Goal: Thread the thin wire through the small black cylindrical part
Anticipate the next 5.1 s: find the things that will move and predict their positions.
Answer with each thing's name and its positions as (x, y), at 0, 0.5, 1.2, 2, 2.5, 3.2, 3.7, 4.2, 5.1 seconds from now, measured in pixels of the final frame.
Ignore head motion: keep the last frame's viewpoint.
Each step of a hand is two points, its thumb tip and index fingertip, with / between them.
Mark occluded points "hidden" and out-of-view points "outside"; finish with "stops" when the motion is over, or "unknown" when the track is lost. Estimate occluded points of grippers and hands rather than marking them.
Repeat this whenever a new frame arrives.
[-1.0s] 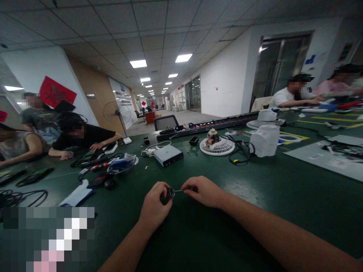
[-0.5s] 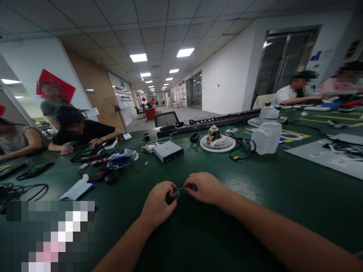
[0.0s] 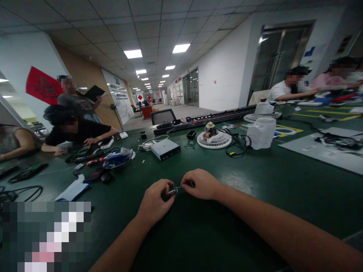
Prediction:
small black cylindrical part: (170, 193) (171, 194) (172, 193) (163, 187) (160, 187) (166, 190) (172, 193) (170, 194) (164, 187)
thin metal pick with black handle: (185, 185) (185, 187) (185, 184) (182, 184) (179, 189) (183, 177) (184, 178) (183, 181) (184, 182)
left hand: (171, 196)/(167, 196) (173, 197)/(169, 198) (172, 197)/(170, 198) (164, 189)/(163, 189) (163, 188)/(159, 182) (170, 192)/(170, 186) (177, 197)/(176, 187) (175, 197)/(177, 185) (168, 190)/(167, 184)
right hand: (185, 187)/(182, 188) (185, 189)/(183, 190) (185, 188)/(184, 189) (178, 191)/(179, 184) (178, 195)/(177, 192) (179, 192)/(176, 184) (179, 188)/(178, 187) (177, 190)/(180, 188) (183, 185)/(180, 185)

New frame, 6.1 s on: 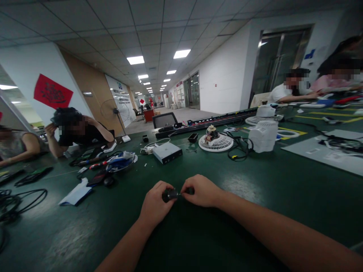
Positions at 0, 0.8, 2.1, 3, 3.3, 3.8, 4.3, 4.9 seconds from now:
thin metal pick with black handle: (186, 192) (187, 185) (184, 186) (185, 181) (184, 184) (183, 182) (186, 185) (187, 190)
left hand: (173, 198)/(174, 192) (171, 194)/(172, 186) (179, 203)/(181, 192) (179, 202)/(179, 192) (179, 203)/(179, 194) (173, 194)/(173, 186) (175, 198)/(179, 190) (176, 198)/(179, 190)
right hand: (185, 194)/(182, 195) (184, 191)/(188, 189) (181, 196)/(180, 193) (179, 195)/(180, 193) (179, 195)/(181, 195) (180, 183)/(176, 180) (185, 188)/(179, 188) (187, 193)/(182, 193)

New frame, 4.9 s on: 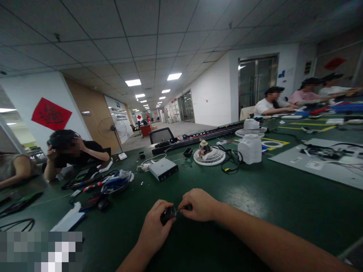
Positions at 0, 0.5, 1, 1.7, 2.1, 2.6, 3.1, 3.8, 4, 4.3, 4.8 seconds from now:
thin metal pick with black handle: (184, 209) (183, 207) (181, 212) (181, 203) (182, 201) (179, 205) (182, 206) (179, 214) (181, 203) stops
left hand: (173, 218)/(175, 209) (172, 219)/(176, 208) (165, 213)/(165, 200) (175, 218)/(175, 206) (175, 222)/(176, 209) (174, 218)/(175, 208) (170, 216)/(170, 210) (167, 215)/(167, 208) (170, 217)/(169, 209) (173, 218)/(172, 210) (175, 220)/(174, 210)
right hand: (183, 212)/(179, 212) (183, 210)/(179, 211) (180, 227)/(180, 218) (178, 211)/(176, 208) (177, 215)/(178, 209) (176, 212)/(173, 205) (182, 209)/(177, 209) (180, 222)/(180, 217) (179, 206)/(178, 206) (177, 205)/(173, 204) (176, 210)/(173, 210)

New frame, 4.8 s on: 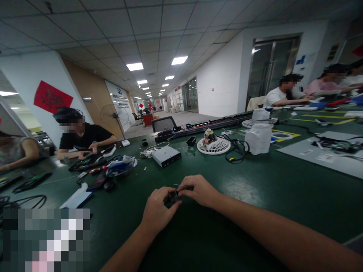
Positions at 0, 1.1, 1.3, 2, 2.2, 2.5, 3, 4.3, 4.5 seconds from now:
small black cylindrical part: (172, 199) (167, 193) (169, 194) (171, 198) (172, 198) (172, 198) (172, 199) (166, 194) (168, 195)
thin metal pick with black handle: (184, 187) (185, 186) (185, 188) (187, 191) (187, 189) (189, 192) (188, 192) (184, 204) (185, 194)
left hand: (178, 202)/(177, 193) (172, 195)/(169, 188) (173, 197)/(171, 189) (175, 201)/(176, 194) (175, 201)/(177, 194) (176, 201)/(176, 194) (176, 202)/(176, 193) (167, 198)/(169, 190) (171, 198)/(172, 191)
right hand: (179, 194)/(177, 193) (184, 187)/(179, 187) (183, 190)/(179, 189) (185, 194)/(183, 194) (186, 192)/(186, 192) (188, 195)/(188, 198) (187, 192)/(189, 196) (186, 220)/(185, 209) (183, 202)/(180, 200)

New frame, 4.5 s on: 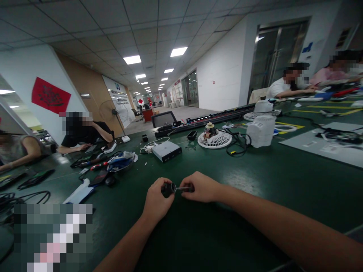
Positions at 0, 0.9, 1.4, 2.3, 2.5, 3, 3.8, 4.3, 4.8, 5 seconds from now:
small black cylindrical part: (168, 189) (175, 197) (169, 189) (172, 192) (172, 192) (172, 193) (173, 192) (169, 188) (174, 195) (174, 197)
thin metal pick with black handle: (185, 188) (184, 182) (187, 183) (188, 187) (187, 183) (187, 185) (187, 185) (186, 178) (185, 180) (183, 182)
left hand: (171, 192)/(172, 185) (180, 201)/(182, 193) (174, 193)/(173, 186) (176, 195)/(177, 188) (176, 196)/(177, 189) (175, 195)/(176, 189) (179, 196)/(176, 190) (174, 190)/(171, 183) (180, 199)/(179, 191) (180, 200)/(181, 193)
right hand: (184, 196)/(181, 193) (183, 195)/(178, 188) (188, 187)/(184, 186) (188, 190)/(184, 191) (187, 188)/(183, 188) (186, 190)/(181, 190) (187, 190)/(186, 185) (183, 183)/(180, 179) (179, 193)/(178, 185) (179, 195)/(178, 189)

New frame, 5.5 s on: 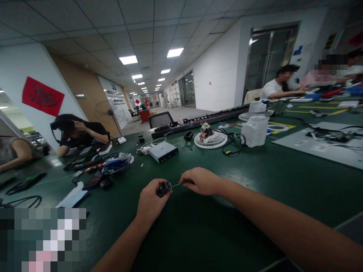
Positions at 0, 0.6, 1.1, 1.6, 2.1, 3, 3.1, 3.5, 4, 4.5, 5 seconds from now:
small black cylindrical part: (164, 189) (168, 193) (167, 193) (170, 195) (170, 194) (168, 193) (170, 193) (171, 197) (169, 197) (172, 198) (166, 193)
thin metal pick with black handle: (181, 183) (184, 183) (183, 187) (186, 188) (185, 185) (176, 181) (177, 181) (177, 185) (175, 187) (175, 188) (182, 185)
left hand: (169, 192)/(167, 183) (173, 197)/(174, 187) (172, 196)/(173, 186) (174, 200)/(174, 189) (175, 198)/(174, 188) (174, 197)/(174, 186) (175, 197)/(174, 187) (176, 202)/(176, 191) (176, 200)/(176, 189) (174, 201)/(177, 190) (170, 197)/(171, 188)
right hand: (186, 186)/(181, 185) (185, 188)/(181, 188) (183, 190)/(179, 190) (185, 193)/(182, 193) (183, 188)/(182, 188) (174, 189)/(176, 189) (174, 189)/(176, 189) (175, 195)/(179, 188) (174, 195)/(173, 189) (175, 196)/(171, 187) (183, 188)/(176, 188)

